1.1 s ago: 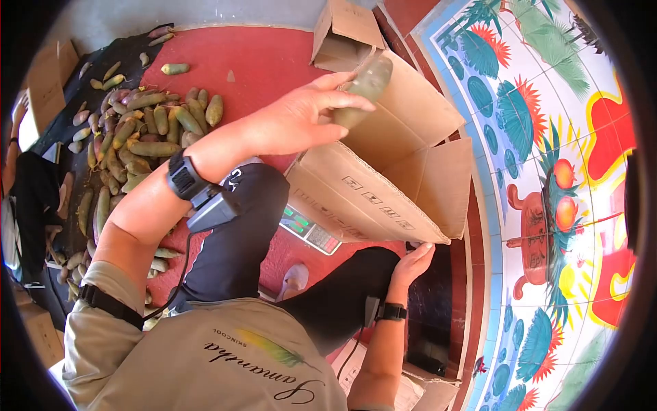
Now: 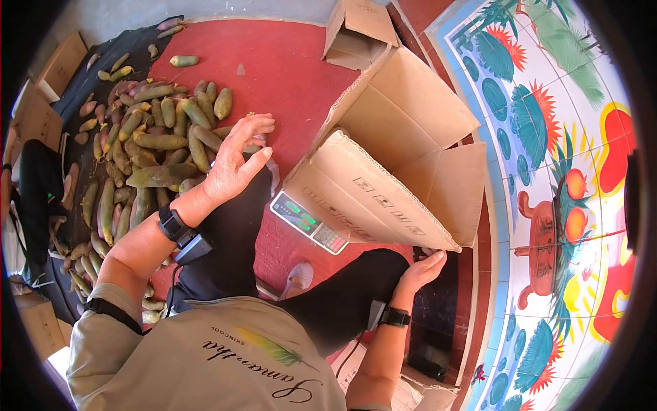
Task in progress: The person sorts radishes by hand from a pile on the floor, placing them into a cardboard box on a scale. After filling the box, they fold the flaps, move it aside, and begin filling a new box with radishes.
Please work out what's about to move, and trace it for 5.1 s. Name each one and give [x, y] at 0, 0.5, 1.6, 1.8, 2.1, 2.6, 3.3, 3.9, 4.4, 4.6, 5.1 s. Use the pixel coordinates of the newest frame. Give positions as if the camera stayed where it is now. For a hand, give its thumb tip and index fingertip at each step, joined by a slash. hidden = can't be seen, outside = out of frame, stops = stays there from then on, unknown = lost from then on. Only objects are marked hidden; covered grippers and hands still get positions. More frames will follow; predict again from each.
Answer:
cardboard box with a torn flap: [411, 390] [411, 390] [401, 404] [401, 405] [401, 405] [402, 404] [401, 399] [394, 407] outside outside outside
left hand: [269, 150]/[272, 124] [267, 151]/[270, 125] [279, 140]/[286, 120] [286, 138]/[293, 119] [288, 136]/[294, 119] [289, 138]/[295, 120] [286, 138]/[292, 120] [292, 140]/[297, 120] [285, 134]/[291, 114] [280, 130]/[286, 111] [286, 139]/[290, 116]
right hand: [441, 253]/[433, 250] [441, 252]/[432, 248] [399, 343]/[395, 345] [394, 342]/[392, 345] [391, 339]/[390, 341] [387, 339]/[387, 341] [374, 343]/[374, 345] [351, 367]/[350, 368] [332, 393]/[334, 391] [327, 403]/[330, 403] [343, 397]/[346, 397]

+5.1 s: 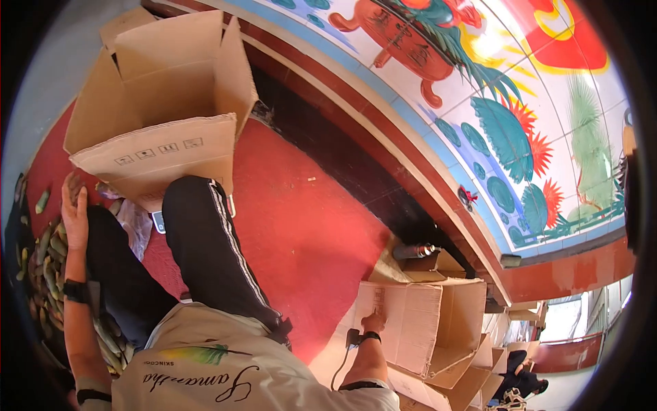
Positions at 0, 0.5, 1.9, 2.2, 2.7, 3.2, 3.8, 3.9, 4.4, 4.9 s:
large open cardboard box: [161, 111] [161, 111] [163, 101] [166, 98] [167, 101] [165, 105] [160, 114] [159, 113] [195, 96] [310, 126]
cardboard box with a torn flap: [421, 324] [369, 407] stops
right hand: [367, 319]/[371, 317] [318, 203]/[321, 202] [246, 67]/[250, 82] [244, 71]/[254, 82] [243, 74]/[251, 84] [242, 80]/[251, 93] [240, 92]/[247, 95] [241, 98]/[247, 99] [308, 148]/[312, 151] [403, 211]/[402, 218]

